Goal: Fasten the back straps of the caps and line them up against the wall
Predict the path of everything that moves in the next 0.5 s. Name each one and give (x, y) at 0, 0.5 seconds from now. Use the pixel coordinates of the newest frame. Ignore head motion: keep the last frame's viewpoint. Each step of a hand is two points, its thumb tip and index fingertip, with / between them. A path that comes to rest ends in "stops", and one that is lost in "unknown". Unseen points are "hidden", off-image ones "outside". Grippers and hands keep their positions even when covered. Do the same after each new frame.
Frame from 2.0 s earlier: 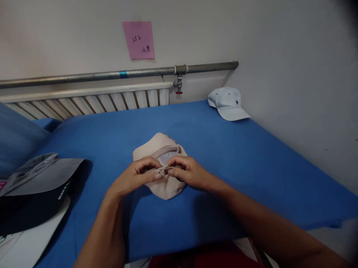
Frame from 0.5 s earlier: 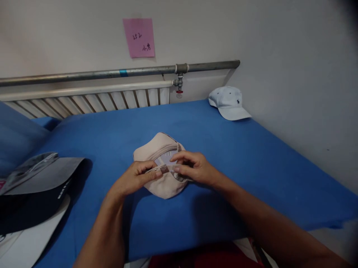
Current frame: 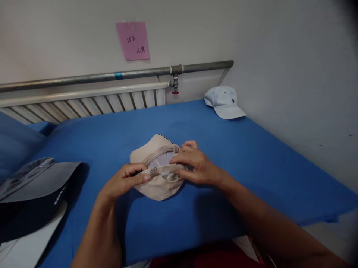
left hand: (151, 176)/(143, 182) (141, 180)/(138, 185)
right hand: (174, 171)/(170, 168) (186, 151)/(181, 150)

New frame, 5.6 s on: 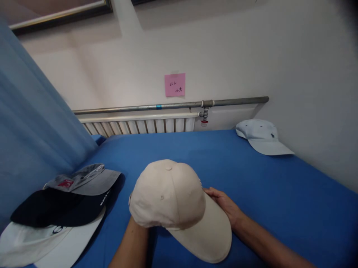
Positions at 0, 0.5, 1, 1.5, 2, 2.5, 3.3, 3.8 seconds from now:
beige baseball cap: (178, 205) (178, 221) (190, 187) (188, 182) (188, 179) (178, 182) (173, 180) (176, 172)
right hand: (201, 192)/(202, 192) (204, 201)/(202, 201) (207, 185)/(204, 185) (207, 184)/(207, 187) (212, 179)/(213, 182) (213, 183)/(207, 181) (207, 190)/(201, 184) (210, 189)/(204, 180)

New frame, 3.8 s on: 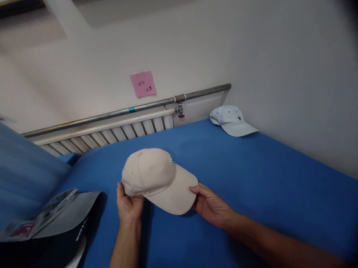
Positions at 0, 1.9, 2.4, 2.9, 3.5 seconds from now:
beige baseball cap: (157, 177) (207, 125) stops
right hand: (189, 187)/(184, 178) (217, 131)/(217, 131) (223, 131)/(219, 132) (213, 152)/(214, 148) (182, 179)/(181, 178)

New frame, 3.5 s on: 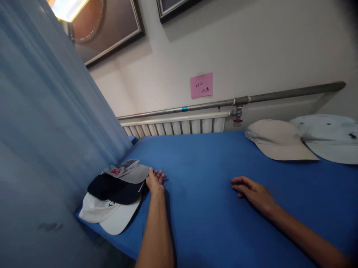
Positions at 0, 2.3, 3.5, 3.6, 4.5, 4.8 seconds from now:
grey "Always" baseball cap: (129, 171) (209, 187) (230, 197) (229, 192) (229, 191) (231, 193)
left hand: (151, 168)/(153, 170) (193, 181)/(200, 174) (197, 181)/(199, 175) (196, 179)/(197, 173) (212, 204)/(216, 194) (220, 220)/(220, 213)

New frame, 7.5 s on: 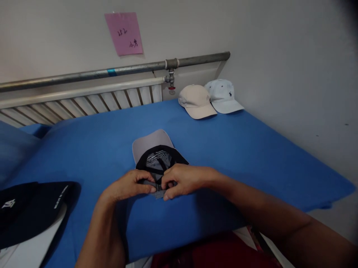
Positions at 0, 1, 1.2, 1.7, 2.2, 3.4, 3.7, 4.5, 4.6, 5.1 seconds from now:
left hand: (155, 189)/(156, 187) (151, 173)/(153, 169) (152, 176)/(151, 171) (151, 170)/(152, 169) (154, 171)/(156, 174) (156, 170)/(154, 173) (157, 169)/(154, 174) (157, 168)/(154, 173) (156, 168)/(154, 173) (157, 171)/(155, 171)
right hand: (166, 198)/(164, 194) (162, 158)/(164, 160) (163, 160)/(163, 160) (162, 164)/(161, 164) (161, 170)/(162, 170) (162, 173)/(160, 167) (162, 169)/(159, 164) (163, 163)/(163, 162) (163, 163)/(162, 162) (161, 166)/(160, 164)

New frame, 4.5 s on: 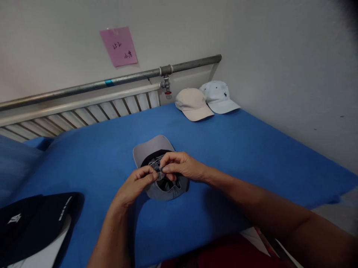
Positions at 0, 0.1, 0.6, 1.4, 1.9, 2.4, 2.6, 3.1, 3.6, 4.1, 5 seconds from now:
left hand: (158, 173)/(155, 179) (157, 173)/(155, 179) (158, 176)/(156, 176) (163, 180)/(159, 180) (160, 178)/(158, 176) (158, 175)/(152, 173) (156, 175)/(153, 174) (157, 175)/(152, 179) (154, 179)/(151, 178) (158, 180)/(157, 179) (159, 181)/(160, 176)
right hand: (163, 168)/(162, 167) (162, 168)/(161, 167) (161, 171)/(160, 169) (165, 180)/(164, 176) (160, 174)/(163, 171) (160, 181)/(157, 175) (160, 180)/(157, 174) (162, 179)/(157, 177) (164, 179)/(159, 178) (165, 177)/(155, 173) (167, 176)/(163, 175)

